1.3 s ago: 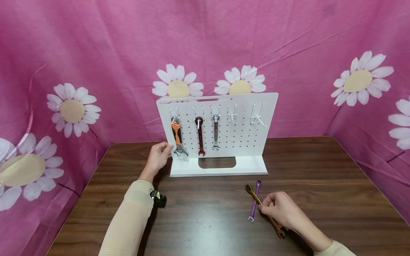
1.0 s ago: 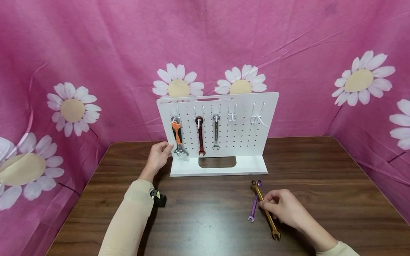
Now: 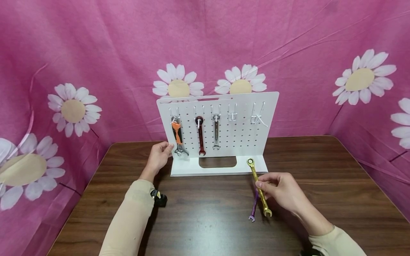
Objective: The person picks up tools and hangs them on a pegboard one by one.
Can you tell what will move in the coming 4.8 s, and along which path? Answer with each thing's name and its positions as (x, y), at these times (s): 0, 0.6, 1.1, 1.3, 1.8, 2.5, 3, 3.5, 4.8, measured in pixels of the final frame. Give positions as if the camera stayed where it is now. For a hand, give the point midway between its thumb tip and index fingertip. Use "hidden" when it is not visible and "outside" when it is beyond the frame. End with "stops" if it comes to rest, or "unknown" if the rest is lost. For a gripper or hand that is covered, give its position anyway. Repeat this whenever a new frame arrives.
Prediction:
gold combination wrench: (259, 188) (250, 169) (247, 156) (245, 151) (236, 146) (234, 139) (233, 131) stops
right hand: (261, 186) (253, 168) (250, 155) (248, 150) (239, 145) (237, 137) (238, 131) (240, 135) (255, 157)

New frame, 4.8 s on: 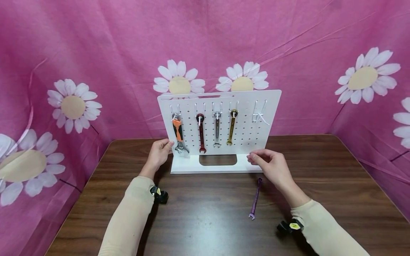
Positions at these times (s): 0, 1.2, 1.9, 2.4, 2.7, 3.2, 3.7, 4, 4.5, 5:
purple combination wrench: (256, 199) (256, 199) (255, 199) (259, 199) (264, 198) (265, 198) (266, 190) (269, 177) (270, 163) (269, 147)
right hand: (256, 155) (265, 183) (261, 198) (263, 199) (267, 200) (269, 197) (268, 189) (273, 177) (275, 162) (275, 147)

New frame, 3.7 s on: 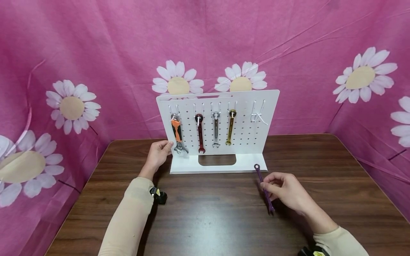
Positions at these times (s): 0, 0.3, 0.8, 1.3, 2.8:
purple combination wrench: (265, 189) (268, 177) (268, 163) (267, 147) (255, 128)
right hand: (267, 188) (271, 176) (274, 162) (273, 147) (264, 131)

